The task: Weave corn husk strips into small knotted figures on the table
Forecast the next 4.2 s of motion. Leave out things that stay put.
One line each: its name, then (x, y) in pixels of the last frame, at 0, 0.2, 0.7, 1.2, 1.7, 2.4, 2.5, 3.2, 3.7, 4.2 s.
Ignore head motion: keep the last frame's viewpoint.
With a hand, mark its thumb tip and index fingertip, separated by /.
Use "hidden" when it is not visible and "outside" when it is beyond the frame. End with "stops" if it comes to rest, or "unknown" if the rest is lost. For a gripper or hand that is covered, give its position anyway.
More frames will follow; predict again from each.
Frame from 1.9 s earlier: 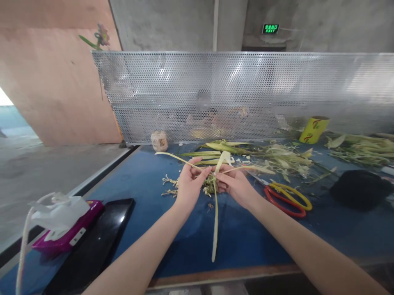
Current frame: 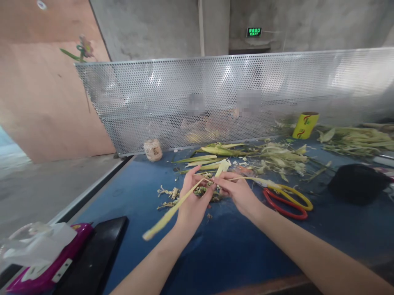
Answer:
left hand: (215, 184)/(201, 165) (217, 183)/(203, 166) (221, 189)/(205, 166) (219, 186)/(203, 167) (215, 181)/(201, 164) (208, 179)/(193, 165) (209, 179)/(194, 165) (217, 189)/(202, 174) (219, 198)/(209, 179) (222, 199)/(216, 182)
right hand: (214, 177)/(217, 186) (215, 176)/(220, 187) (220, 172)/(224, 178) (214, 178)/(219, 186) (216, 175)/(222, 182) (209, 182)/(211, 188) (209, 183)/(209, 190) (215, 177)/(217, 179) (210, 184)/(212, 183) (211, 181)/(212, 181)

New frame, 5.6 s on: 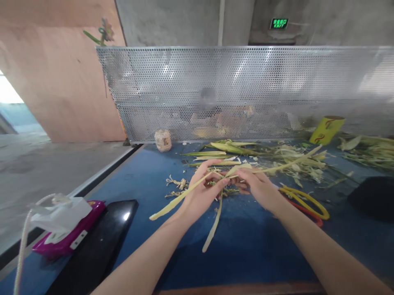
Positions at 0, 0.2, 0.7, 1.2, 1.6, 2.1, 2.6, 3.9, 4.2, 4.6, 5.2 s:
knotted corn husk strips with long ends: (225, 177) (224, 176) (226, 175) (233, 175) (230, 177) (225, 177) (224, 179) (232, 174) stops
left hand: (229, 179)/(223, 162) (229, 179)/(220, 161) (232, 185)/(204, 151) (234, 181)/(208, 156) (227, 171)/(217, 161) (226, 172)/(225, 160) (218, 168)/(224, 164) (232, 180)/(219, 161) (230, 179)/(212, 158) (233, 183)/(217, 160) (237, 186)/(224, 169)
right hand: (234, 171)/(232, 182) (237, 167)/(233, 179) (232, 170)/(238, 186) (238, 168)/(246, 186) (232, 174)/(229, 174) (226, 178)/(228, 184) (230, 175)/(234, 187) (235, 170)/(236, 170) (228, 178)/(229, 178) (227, 178)/(228, 181) (231, 178)/(230, 179)

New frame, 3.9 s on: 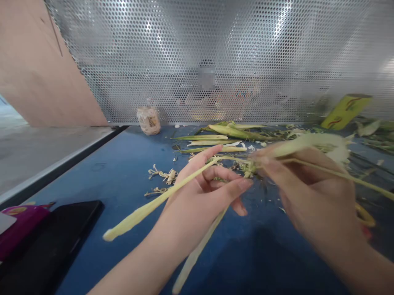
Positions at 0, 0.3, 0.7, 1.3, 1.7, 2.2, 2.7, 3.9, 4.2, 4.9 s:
knotted corn husk strips with long ends: (250, 167) (249, 168) (255, 171) (252, 169) (244, 159) (240, 173) (239, 169) (236, 168) (238, 167) (217, 155)
left hand: (251, 178)/(225, 145) (248, 177)/(213, 141) (255, 185)/(220, 144) (264, 190)/(233, 157) (242, 171)/(221, 148) (247, 173)/(229, 139) (242, 171)/(231, 136) (230, 176)/(216, 117) (224, 177)/(223, 123) (212, 163)/(196, 113)
right hand: (258, 160)/(259, 159) (244, 174)/(244, 173) (242, 175)/(243, 179) (247, 173)/(244, 174) (255, 153)/(249, 160) (251, 166)/(260, 191) (259, 166)/(258, 186) (237, 177)/(232, 166) (233, 172)/(233, 176) (223, 157)/(212, 147)

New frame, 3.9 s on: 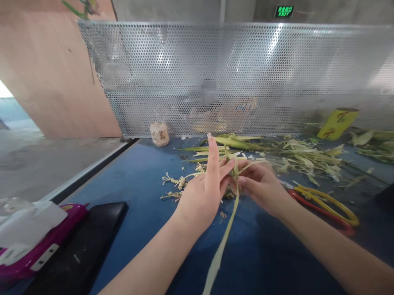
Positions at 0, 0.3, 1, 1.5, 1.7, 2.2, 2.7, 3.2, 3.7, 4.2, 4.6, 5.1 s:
knotted corn husk strips with long ends: (235, 172) (236, 172) (220, 163) (236, 143) (233, 142) (227, 161) (236, 161) (232, 168) (228, 168) (232, 161) (240, 164) (240, 172)
left hand: (231, 178)/(220, 137) (226, 180)/(224, 141) (217, 169)/(206, 133) (228, 152)/(209, 100) (230, 152)/(215, 113) (223, 169)/(217, 139) (230, 170)/(200, 137) (231, 172)/(206, 142) (231, 174)/(206, 146) (236, 173)/(204, 142) (232, 164)/(205, 147) (250, 177)/(201, 143)
right hand: (236, 179)/(232, 171) (233, 175)/(233, 179) (225, 164)/(217, 157) (235, 148)/(231, 140) (235, 150)/(235, 137) (228, 167)/(226, 158) (238, 162)/(234, 163) (237, 166)/(235, 166) (230, 168)/(232, 168) (234, 164)/(231, 164) (246, 169)/(245, 167) (245, 176)/(247, 157)

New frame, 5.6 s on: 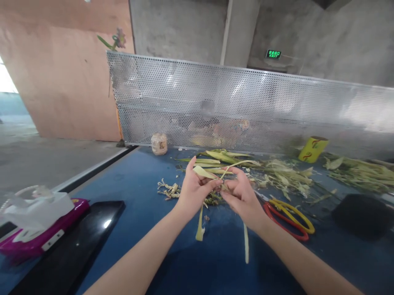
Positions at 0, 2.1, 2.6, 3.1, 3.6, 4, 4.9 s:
knotted corn husk strips with long ends: (220, 180) (215, 176) (218, 184) (228, 187) (228, 190) (224, 194) (216, 189)
left hand: (223, 181)/(197, 157) (206, 173)/(203, 159) (213, 190)/(210, 184) (225, 201)/(213, 180) (225, 201)/(215, 179) (220, 193)/(213, 172) (215, 185)/(205, 167)
right hand: (220, 190)/(225, 172) (217, 177)/(217, 183) (219, 177)/(220, 188) (227, 181)/(226, 189) (229, 182)/(224, 189) (223, 187)/(218, 180) (219, 195)/(219, 182)

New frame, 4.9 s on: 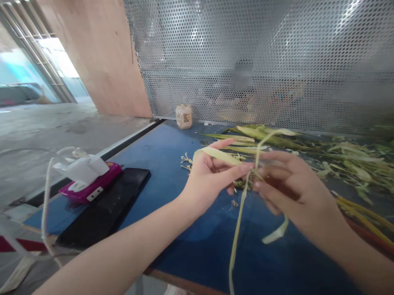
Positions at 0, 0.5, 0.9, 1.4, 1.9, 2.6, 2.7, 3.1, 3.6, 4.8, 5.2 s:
knotted corn husk strips with long ends: (253, 173) (254, 171) (246, 171) (250, 172) (246, 171) (252, 179) (257, 180) (257, 183) (242, 170) (252, 187) (253, 180)
left hand: (254, 168)/(238, 141) (254, 170)/(238, 150) (248, 164)/(237, 147) (253, 175)/(234, 147) (251, 173)/(229, 145) (252, 184)/(238, 144) (254, 187)/(240, 145) (265, 193)/(247, 149) (249, 174)/(226, 160) (265, 201)/(239, 148) (250, 172)/(231, 144)
right hand: (257, 183)/(258, 164) (255, 187)/(249, 183) (254, 185)/(253, 170) (254, 175)/(255, 188) (251, 178)/(250, 184) (257, 183)/(260, 180) (256, 182)/(260, 171) (255, 179)/(267, 182) (266, 179)/(249, 169) (252, 183)/(252, 179) (256, 180)/(256, 174)

